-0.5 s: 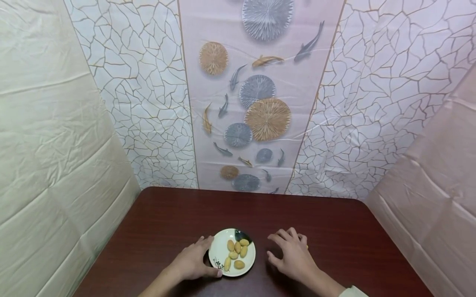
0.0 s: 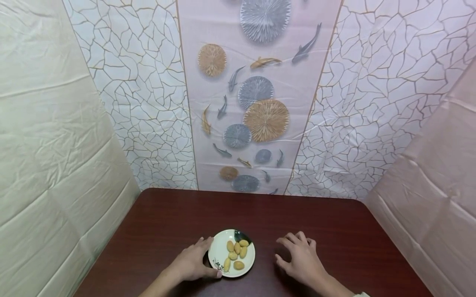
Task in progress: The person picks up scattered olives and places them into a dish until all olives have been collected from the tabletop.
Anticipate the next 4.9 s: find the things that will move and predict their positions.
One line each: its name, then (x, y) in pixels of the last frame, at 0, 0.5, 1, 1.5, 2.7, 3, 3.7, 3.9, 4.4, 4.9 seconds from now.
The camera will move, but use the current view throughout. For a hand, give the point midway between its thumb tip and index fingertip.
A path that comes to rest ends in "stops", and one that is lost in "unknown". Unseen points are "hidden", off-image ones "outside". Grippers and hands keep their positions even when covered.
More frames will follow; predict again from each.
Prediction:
yellow olive: hidden hidden (305, 258) (306, 258) (300, 255) (292, 252) (274, 247) (269, 246) (259, 246) (252, 252)
right hand: (280, 247) (287, 248) (297, 249) (302, 252) (298, 253) (290, 251) (273, 245) (268, 245) (259, 245) (251, 253)

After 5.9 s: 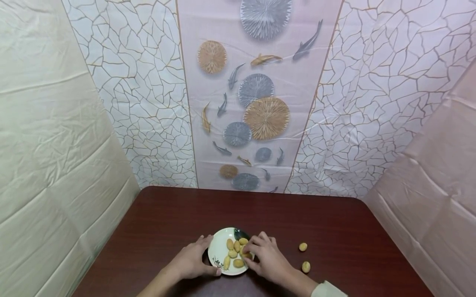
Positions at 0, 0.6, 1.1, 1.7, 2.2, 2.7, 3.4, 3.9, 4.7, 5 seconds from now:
yellow olive: (306, 267) (306, 267) (306, 267) (306, 267) (306, 267) (306, 267) (306, 267) (306, 267) (297, 261) (288, 257)
right hand: (247, 256) (249, 255) (257, 254) (270, 254) (281, 256) (291, 259) (301, 267) (305, 269) (298, 261) (290, 257)

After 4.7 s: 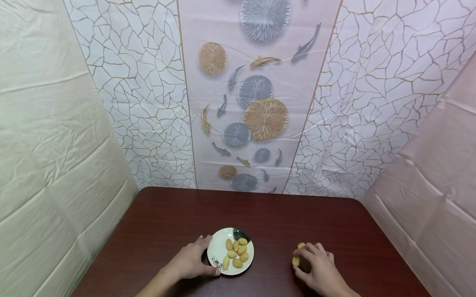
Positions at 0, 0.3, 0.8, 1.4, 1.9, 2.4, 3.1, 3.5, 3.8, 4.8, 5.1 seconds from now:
yellow olive: (296, 261) (287, 256) (277, 253) (264, 247) (255, 245) (244, 244) (229, 246) (224, 249) stops
right hand: (297, 261) (289, 257) (279, 253) (266, 247) (257, 246) (247, 244) (232, 247) (227, 248) stops

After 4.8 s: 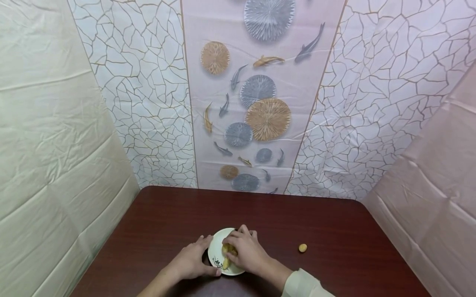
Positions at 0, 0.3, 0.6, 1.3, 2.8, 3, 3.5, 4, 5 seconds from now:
yellow olive: (303, 247) (303, 247) (303, 247) (303, 247) (303, 247) (303, 247) (303, 247) (303, 247) (284, 242)
right hand: (228, 248) (228, 248) (229, 248) (235, 246) (291, 238) (296, 240) (301, 246) (304, 248) (286, 243)

